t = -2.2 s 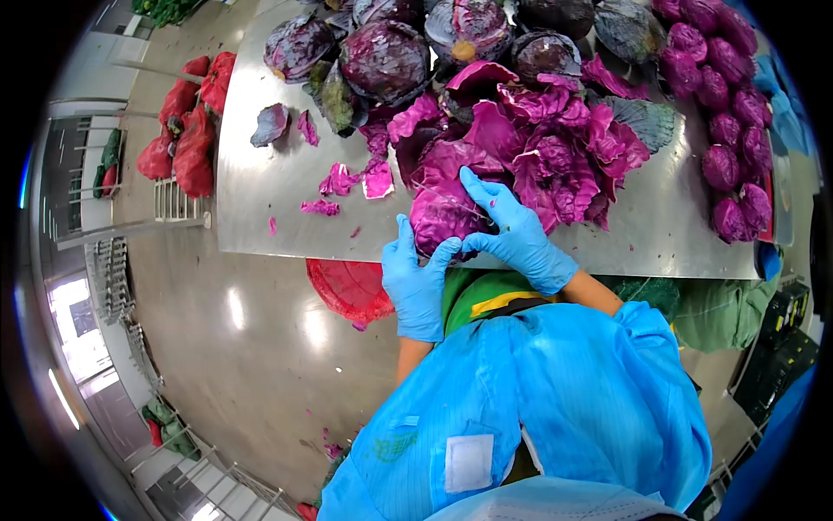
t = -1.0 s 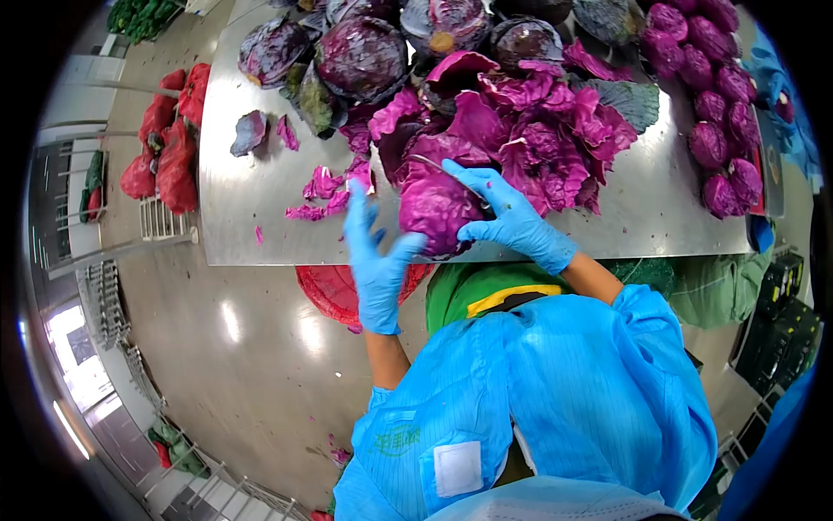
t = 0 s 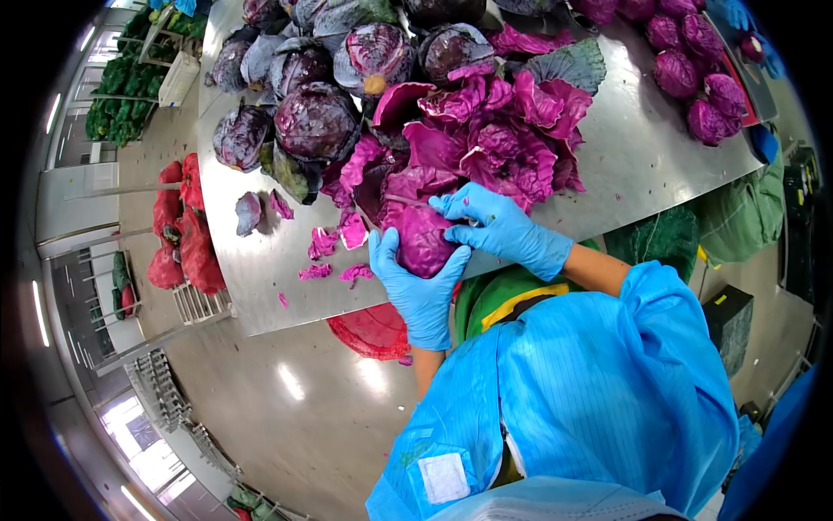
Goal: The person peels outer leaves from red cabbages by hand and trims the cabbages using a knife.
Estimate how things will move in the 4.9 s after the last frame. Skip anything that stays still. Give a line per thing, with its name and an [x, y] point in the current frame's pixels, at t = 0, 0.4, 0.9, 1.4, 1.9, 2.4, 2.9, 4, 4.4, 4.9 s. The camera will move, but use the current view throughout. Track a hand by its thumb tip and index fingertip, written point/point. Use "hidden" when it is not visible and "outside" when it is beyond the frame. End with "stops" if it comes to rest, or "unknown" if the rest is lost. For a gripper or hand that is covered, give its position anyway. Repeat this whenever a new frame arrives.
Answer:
bright purple peeled cabbage: [422, 238] [436, 237] [436, 244] [419, 247] [428, 239] [425, 229] [408, 248] [418, 241] [416, 248] [421, 239]
curved knife with wooden handle: [436, 208] [445, 200] [443, 241] [478, 219] [469, 216] [463, 190] hidden [451, 223] [449, 236] [447, 253]
left hand: [459, 250]/[384, 232] [478, 254]/[408, 222] [477, 261]/[397, 220] [444, 252]/[374, 238] [463, 253]/[390, 227] [456, 242]/[383, 228] [413, 270]/[378, 242] [444, 261]/[378, 219] [433, 264]/[373, 228] [454, 254]/[382, 224]
right hand: [449, 240]/[432, 204] [447, 241]/[462, 211] [455, 238]/[451, 222] [462, 236]/[465, 186] [476, 215]/[469, 196] [441, 236]/[454, 162] [529, 196]/[515, 163] [456, 250]/[448, 201] [454, 229]/[441, 206] [442, 251]/[425, 221]

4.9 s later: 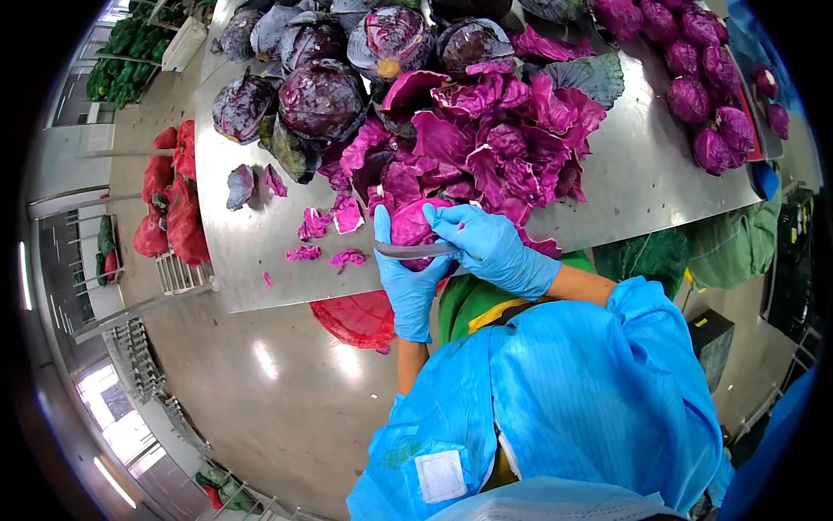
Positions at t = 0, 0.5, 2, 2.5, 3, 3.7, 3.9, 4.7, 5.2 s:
bright purple peeled cabbage: [419, 232] [423, 230] [413, 236] [411, 241] [414, 244] [429, 268] [428, 271] [427, 276] [430, 253]
curved knife with wooden handle: [445, 249] [431, 234] [473, 204] [458, 222] [435, 218] [432, 231] [438, 241] [438, 250] [462, 215]
left hand: [451, 250]/[381, 212] [456, 247]/[387, 202] [442, 260]/[361, 227] [443, 263]/[362, 205] [441, 261]/[375, 210] [474, 289]/[391, 243] [475, 284]/[386, 246] [465, 304]/[393, 239] [460, 275]/[372, 240]
right hand: [440, 246]/[426, 214] [441, 239]/[439, 228] [452, 225]/[439, 190] [446, 245]/[422, 205] [431, 247]/[410, 199] [421, 266]/[430, 221] [432, 262]/[430, 228] [443, 277]/[425, 243] [470, 233]/[472, 231]

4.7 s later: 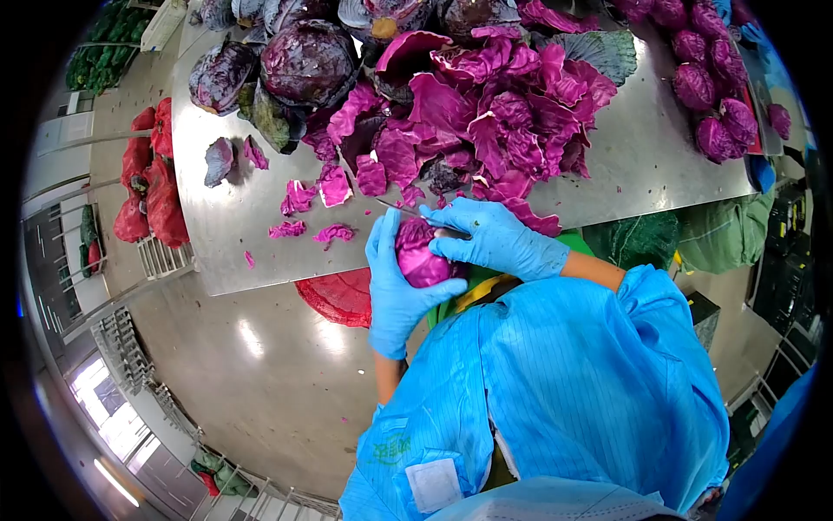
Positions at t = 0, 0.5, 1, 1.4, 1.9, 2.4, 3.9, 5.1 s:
bright purple peeled cabbage: [424, 253] [430, 228] [444, 238] [445, 243] [447, 242] [449, 248] [438, 241] [458, 252]
curved knife with wooden handle: [436, 224] [465, 186] [474, 206] [467, 212] [472, 210] [483, 214] [489, 225] [474, 247]
left hand: [466, 283]/[387, 213] [461, 252]/[365, 214] [483, 267]/[396, 221] [484, 270]/[398, 225] [486, 271]/[402, 221] [481, 274]/[403, 220] [478, 247]/[431, 186] [475, 286]/[424, 212]
right hand: [441, 253]/[422, 216] [474, 207]/[474, 204] [479, 217]/[491, 220] [470, 226]/[485, 221] [472, 227]/[486, 220] [485, 218]/[510, 246] [491, 244]/[500, 255] [492, 258]/[473, 250]

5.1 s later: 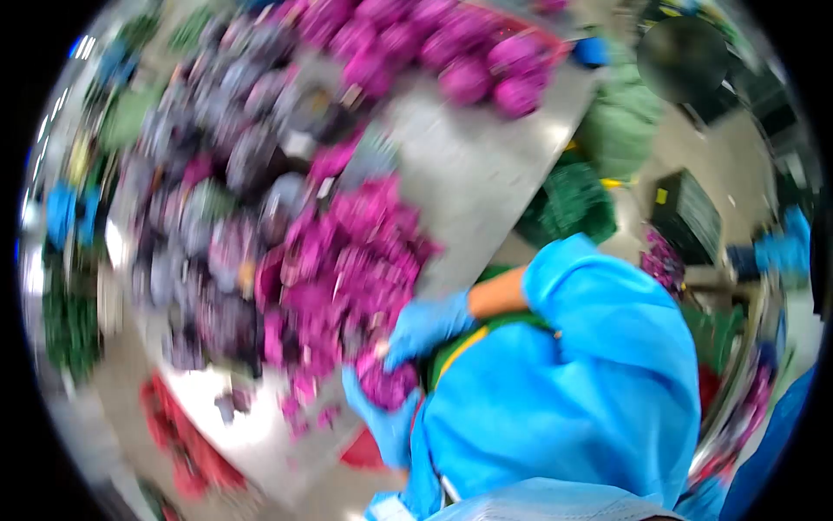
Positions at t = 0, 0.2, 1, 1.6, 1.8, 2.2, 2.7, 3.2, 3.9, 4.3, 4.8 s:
bright purple peeled cabbage: [387, 376] [365, 389] [355, 384] [360, 372] [360, 365] [368, 358] [352, 364] [360, 360] [366, 359] [356, 360] [359, 364]
curved knife with wooden handle: [398, 361] [401, 363] [375, 340] [397, 335] [401, 336] [389, 310] [365, 330] [387, 291] [404, 335] [386, 316] [393, 326]
left hand: [416, 388]/[347, 368] [408, 398]/[341, 374] [406, 390]/[341, 368] [408, 369]/[341, 372] [404, 361]/[341, 368] [418, 356]/[352, 360] [402, 359]/[336, 358] [421, 355]/[343, 361] [418, 354]/[338, 369] [420, 358]/[337, 367] [411, 363]/[343, 365]
right hand: [408, 365]/[387, 371] [402, 384]/[407, 357] [383, 374]/[367, 362] [400, 335]/[367, 323] [406, 334]/[373, 320] [391, 307]/[371, 296] [379, 353]/[351, 326] [381, 313]/[385, 314] [402, 348]/[416, 340] [379, 351]/[389, 324] [389, 353]/[383, 318]

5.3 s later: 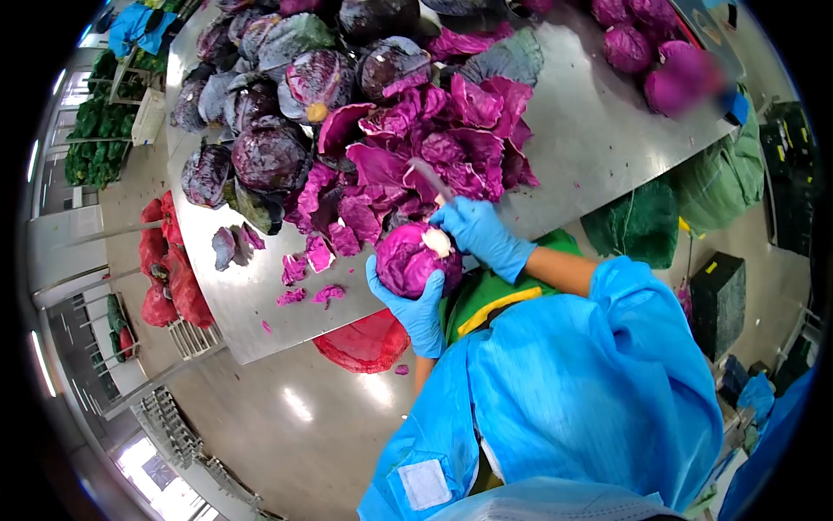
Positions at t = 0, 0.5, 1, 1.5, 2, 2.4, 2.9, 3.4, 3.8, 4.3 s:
bright purple peeled cabbage: [418, 260] [421, 269] [477, 198] [563, 117] [598, 104] [572, 43] [577, 19] stops
curved knife with wooden handle: [446, 195] [430, 116] [430, 116] [430, 116] [430, 116] [430, 116] [430, 116] [430, 116] [421, 122] [604, 89]
left hand: [440, 269]/[372, 256] [362, 272]/[387, 236] [426, 186]/[460, 159] [486, 121]/[494, 120] [567, 78]/[587, 102] [587, 14]/[563, 15] [619, 40]/outside [465, 232]/[449, 214] [301, 309]/[281, 327] [312, 199]/[294, 195]
right hand: [434, 215]/[437, 208] [466, 279]/[398, 198] [559, 187]/[544, 151] [626, 91]/[568, 93] [649, 112]/[614, 77] [645, 73]/[616, 60] [588, 38]/[560, 31] [570, 66]/[543, 58] [435, 126]/[436, 119] [573, 92]/[566, 87]

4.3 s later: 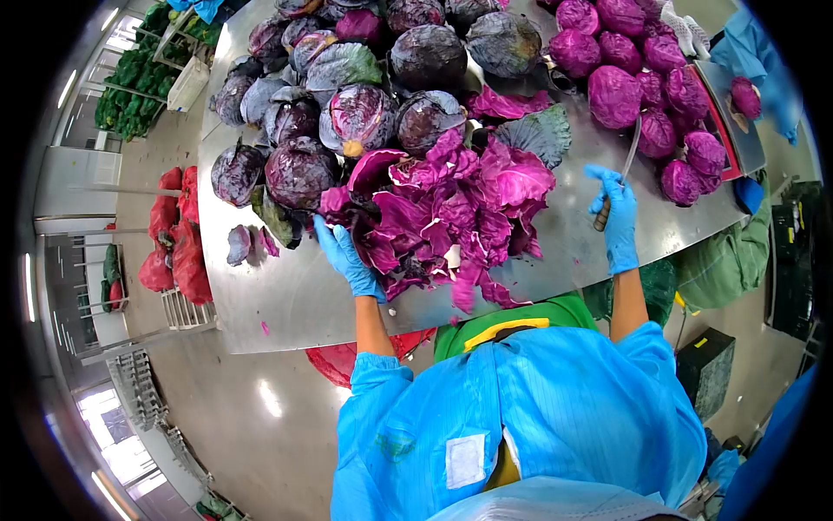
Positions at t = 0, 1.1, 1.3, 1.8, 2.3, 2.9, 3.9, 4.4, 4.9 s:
curved knife with wooden handle: [621, 178] [315, 319] [311, 358] [395, 298] [316, 340] [513, 260] [582, 40] [560, 68] [467, 54]
bunch of loose cabbage leaves: [445, 215] [306, 331] [306, 351] [342, 352] [323, 370] hidden hidden hidden hidden
left hand: [334, 227]/[317, 217] [320, 342]/[301, 338] [328, 364]/[307, 359] [288, 369]/[270, 361] [328, 375]/[307, 365] [393, 132]/[385, 116] [539, 66]/[513, 15] [464, 26]/[436, 6] [422, 48]/[395, 45]
right hand: [592, 177]/[586, 169] [318, 334]/[301, 314] [313, 366]/[290, 353] [383, 314]/[384, 299] [323, 353]/[324, 335] [514, 267]/[499, 256] [571, 39]/[568, 46] [545, 73]/[542, 75] [458, 56]/[466, 53]

